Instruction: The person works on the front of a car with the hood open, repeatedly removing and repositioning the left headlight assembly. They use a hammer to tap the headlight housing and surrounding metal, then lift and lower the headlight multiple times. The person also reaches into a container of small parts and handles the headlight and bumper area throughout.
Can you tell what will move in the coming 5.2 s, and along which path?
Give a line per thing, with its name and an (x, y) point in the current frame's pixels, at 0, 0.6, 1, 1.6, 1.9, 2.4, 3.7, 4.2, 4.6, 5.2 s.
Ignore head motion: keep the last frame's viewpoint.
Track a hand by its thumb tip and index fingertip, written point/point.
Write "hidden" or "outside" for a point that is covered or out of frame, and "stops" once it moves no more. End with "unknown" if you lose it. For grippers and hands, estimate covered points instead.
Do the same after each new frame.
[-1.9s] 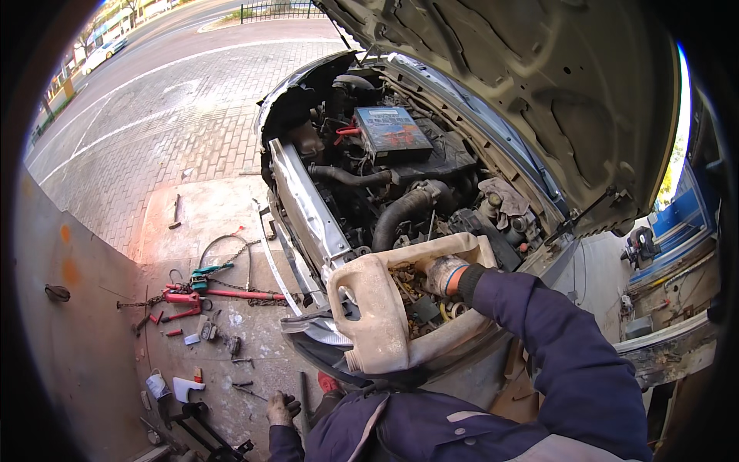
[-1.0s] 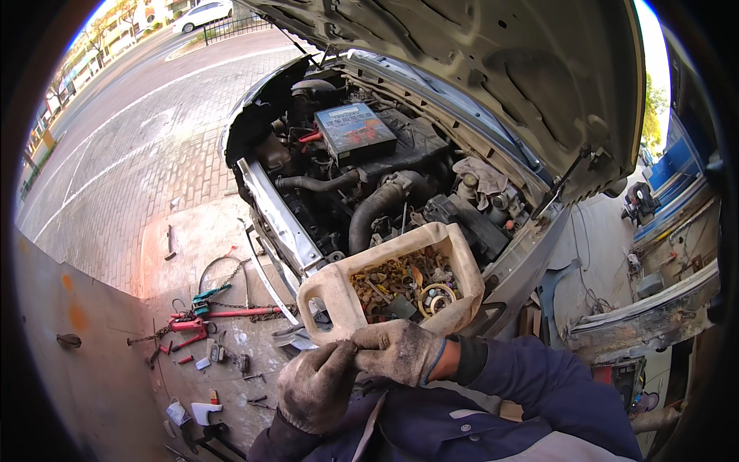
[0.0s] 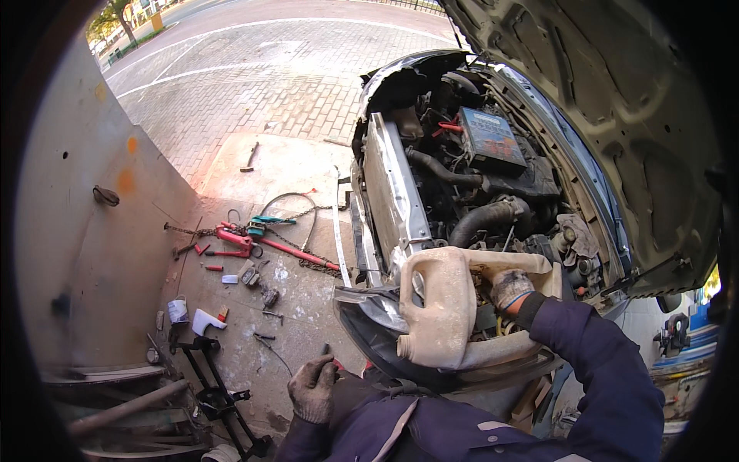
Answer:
cut-open plastic jug of small parts: (471, 307) (483, 297) (487, 302) (485, 335) (488, 340) (498, 359) (492, 276) stops
left hand: (329, 366)/(330, 359) (271, 371)/(272, 366) (256, 362)/(259, 359) (244, 266)/(249, 268) (265, 232)/(270, 231) (260, 197)/(266, 195) (259, 112)/(262, 111) (298, 72)/(301, 72) (315, 71)/(317, 71) (341, 70)/(344, 71)
right hand: (488, 286)/(485, 275) (497, 275)/(489, 263) (498, 285)/(492, 271) (510, 311)/(509, 297) (520, 319)/(522, 305) (529, 347)/(539, 338) (375, 76)/(378, 78) (405, 72)/(408, 74) (428, 76)/(430, 77) (430, 84)/(432, 88)

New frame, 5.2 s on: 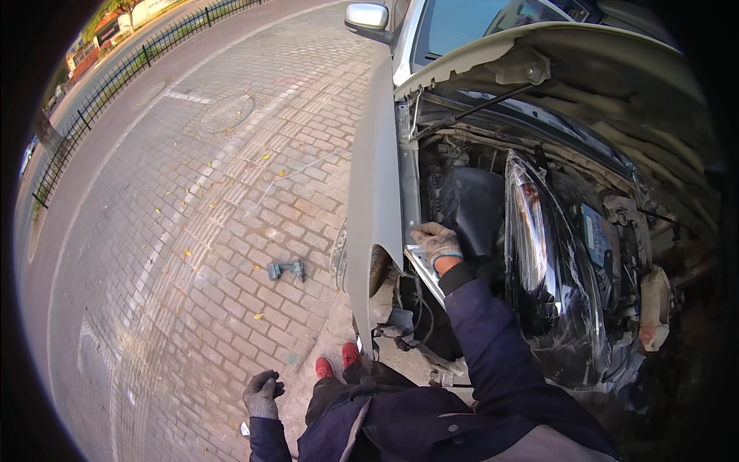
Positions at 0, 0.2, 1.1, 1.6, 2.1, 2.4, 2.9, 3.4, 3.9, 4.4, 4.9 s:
left hand: (270, 380)/(270, 373) (272, 378)/(273, 372) (272, 382)/(273, 376) (271, 381)/(273, 375) (278, 380)/(280, 374) (284, 361)/(286, 354) (376, 300)/(377, 283) (390, 256)/(396, 248) (397, 234)/(404, 232) (393, 224)/(402, 226) (400, 222)/(404, 225)
right hand: (411, 232)/(412, 231) (412, 232)/(417, 231) (418, 231)/(423, 227) (418, 230)/(422, 230) (414, 231)/(422, 231) (413, 230)/(420, 233) (408, 306)/(408, 290) (459, 310)/(470, 303) (458, 309)/(467, 302) (466, 302)/(471, 296) (466, 301)/(471, 295)

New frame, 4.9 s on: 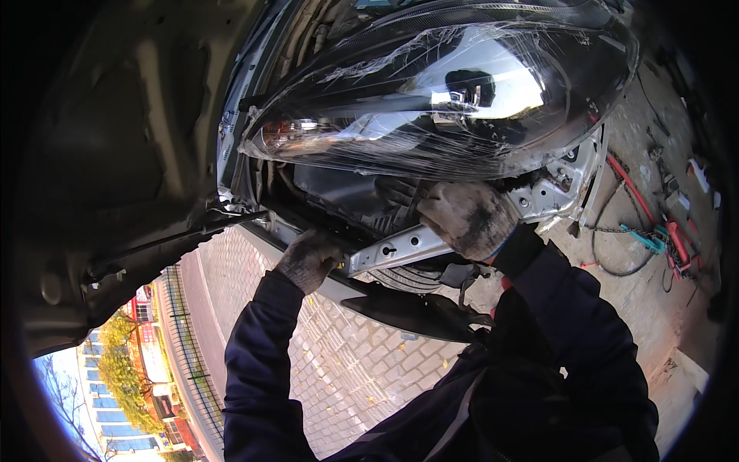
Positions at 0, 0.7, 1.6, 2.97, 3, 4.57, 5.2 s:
hammer: hidden hidden hidden hidden hidden (624, 371) (604, 371)
left hand: (334, 261)/(335, 260) (333, 262)/(333, 254) (333, 267)/(355, 249) (327, 269)/(347, 244) (327, 268)/(346, 242) (553, 404)/(554, 400) (525, 395)/(529, 390)
right hand: (433, 220)/(427, 209) (431, 221)/(427, 213) (431, 221)/(432, 213) (431, 236)/(435, 231) (433, 242)/(435, 234) (589, 393)/(587, 390) (599, 371)/(603, 370)

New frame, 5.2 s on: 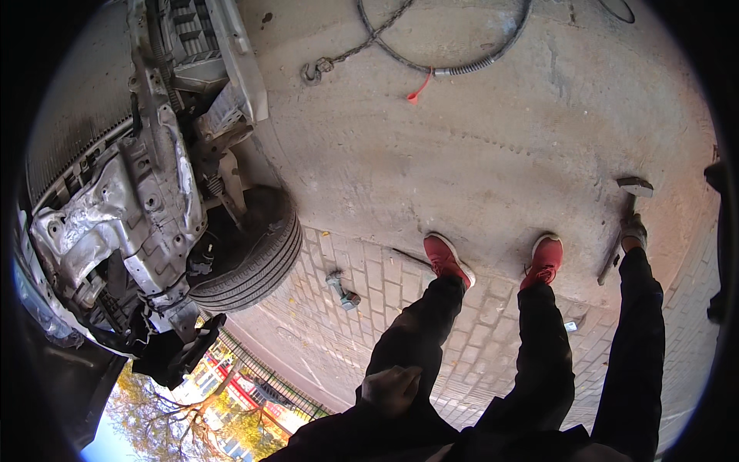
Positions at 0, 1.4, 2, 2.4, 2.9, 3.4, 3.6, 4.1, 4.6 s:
hammer: (626, 217) (507, 350) (287, 312) (327, 367) (335, 384) (329, 382) (328, 384) (335, 378) (237, 400)
left hand: (417, 378)/(418, 369) (161, 386)/(158, 381) (143, 344)/(139, 337) (138, 345)/(134, 343) (138, 345)/(134, 343) (143, 342)/(139, 336) (142, 343)/(139, 338) (143, 343)/(139, 338) (142, 338)/(137, 331)
right hand: (620, 217)/(627, 210) (512, 358)/(529, 362) (336, 341)/(348, 350) (359, 368)/(367, 374) (357, 381)/(377, 381) (351, 380)/(369, 376) (349, 379)/(367, 376) (355, 374)/(378, 375) (274, 410)/(288, 418)

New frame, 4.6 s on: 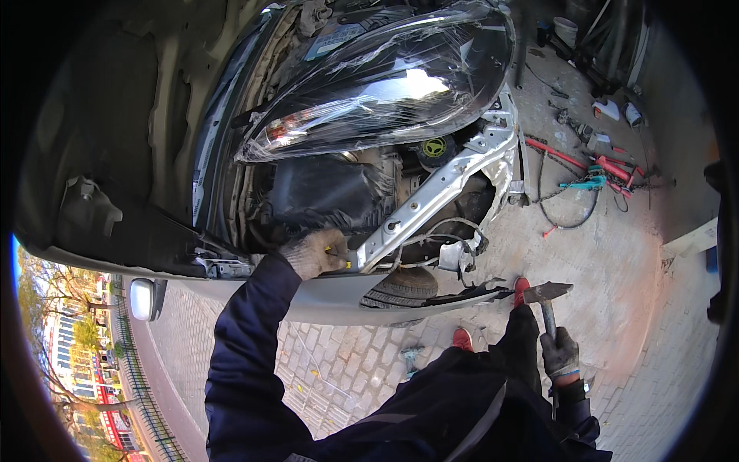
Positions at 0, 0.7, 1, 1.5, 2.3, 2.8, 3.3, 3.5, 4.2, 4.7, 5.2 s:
hammer: (547, 310) (370, 262) (375, 255) (374, 248) (383, 257) (514, 290) (548, 285) (557, 279) (554, 271) stops
left hand: (342, 265)/(341, 253) (313, 244)/(310, 245) (311, 240)/(309, 241) (310, 240)/(308, 239) (308, 238)/(307, 234) (352, 222)/(354, 212) (434, 176)/(444, 160) (432, 180)/(441, 166) (442, 183)/(444, 165) (442, 177)/(441, 170) (437, 179)/(436, 175)
right hand: (545, 336)/(550, 343) (399, 283)/(411, 265) (401, 272)/(414, 255) (402, 268)/(418, 255) (410, 278)/(424, 263) (514, 324)/(526, 315) (544, 314)/(554, 316) (553, 308)/(561, 312) (555, 302)/(557, 302) stops

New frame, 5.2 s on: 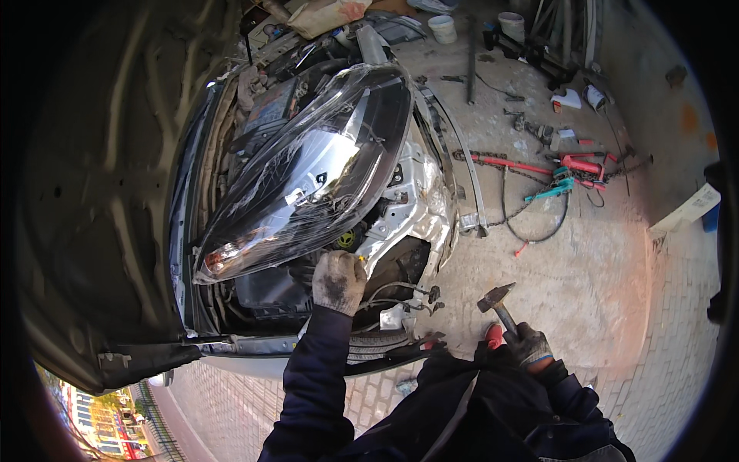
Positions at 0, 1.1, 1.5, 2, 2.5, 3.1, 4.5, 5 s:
hammer: (502, 311) (481, 272) (479, 283) (464, 276) (454, 272) (428, 271) (392, 258) (406, 251)
right hand: (507, 342)/(509, 341) (488, 304)/(492, 298) (487, 313)/(492, 309) (474, 306)/(480, 299) (467, 301)/(477, 289) (424, 286)/(432, 271) (397, 270)/(401, 257) (409, 265)/(405, 246)

